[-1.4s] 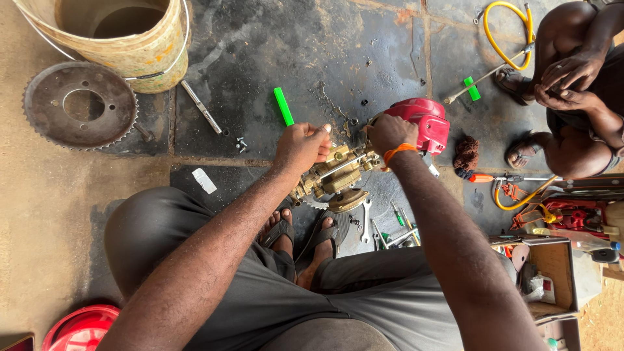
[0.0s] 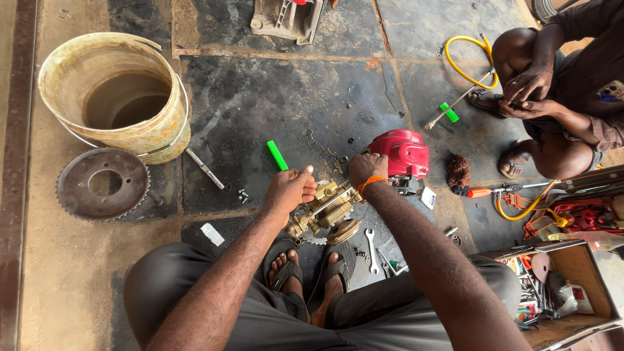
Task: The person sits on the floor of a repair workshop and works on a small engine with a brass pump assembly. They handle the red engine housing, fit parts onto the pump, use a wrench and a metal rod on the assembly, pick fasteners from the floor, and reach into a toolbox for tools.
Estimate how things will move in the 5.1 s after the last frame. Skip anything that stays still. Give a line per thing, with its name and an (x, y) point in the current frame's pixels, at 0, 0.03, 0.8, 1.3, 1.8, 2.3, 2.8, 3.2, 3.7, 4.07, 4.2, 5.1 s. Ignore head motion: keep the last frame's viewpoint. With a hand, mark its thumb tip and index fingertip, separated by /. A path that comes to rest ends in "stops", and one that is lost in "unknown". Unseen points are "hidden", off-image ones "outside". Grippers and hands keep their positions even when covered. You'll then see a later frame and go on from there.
left hand: (309, 170)/(311, 183) (309, 169)/(311, 183) (307, 168)/(312, 182) (307, 168)/(312, 182) (307, 169)/(312, 183) (306, 169)/(311, 184) (309, 172)/(312, 185) (314, 194)/(302, 203) (306, 208)/(293, 220) (319, 230)/(307, 243) (314, 219)/(305, 225) (325, 233)/(336, 217)
right hand: (357, 171)/(360, 173) (357, 170)/(360, 173) (358, 171)/(360, 174) (356, 175)/(358, 175) (359, 175)/(363, 176) (354, 179)/(359, 174) (357, 181)/(363, 170) (356, 182)/(362, 172) (347, 223)/(363, 218) (354, 206)/(360, 191) (351, 203)/(357, 186) (333, 250)/(334, 235)

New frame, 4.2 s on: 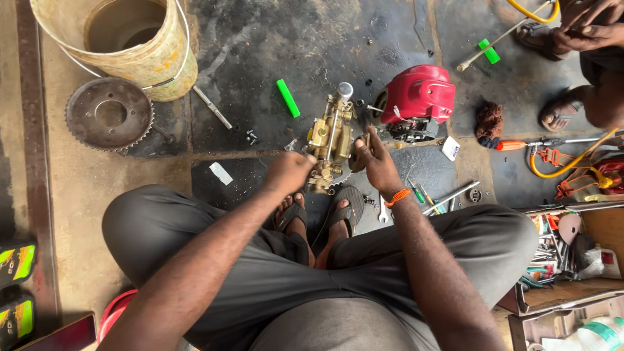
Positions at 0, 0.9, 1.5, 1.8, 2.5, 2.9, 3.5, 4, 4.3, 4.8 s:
left hand: (317, 154)/(308, 162) (324, 167)/(338, 152) (316, 160)/(322, 154) (300, 151)/(305, 145) (318, 167)/(315, 165) (314, 174)/(316, 168) (313, 165)/(316, 164) (313, 169)/(313, 166) (311, 167)/(312, 163) (308, 169)/(310, 168)
right hand: (357, 139)/(366, 123) (329, 181)/(330, 166) (358, 161)/(353, 157) (344, 172)/(339, 168) (339, 178)/(335, 175) (335, 178)/(333, 175) (333, 172)/(330, 170) (330, 171)/(335, 172) stops

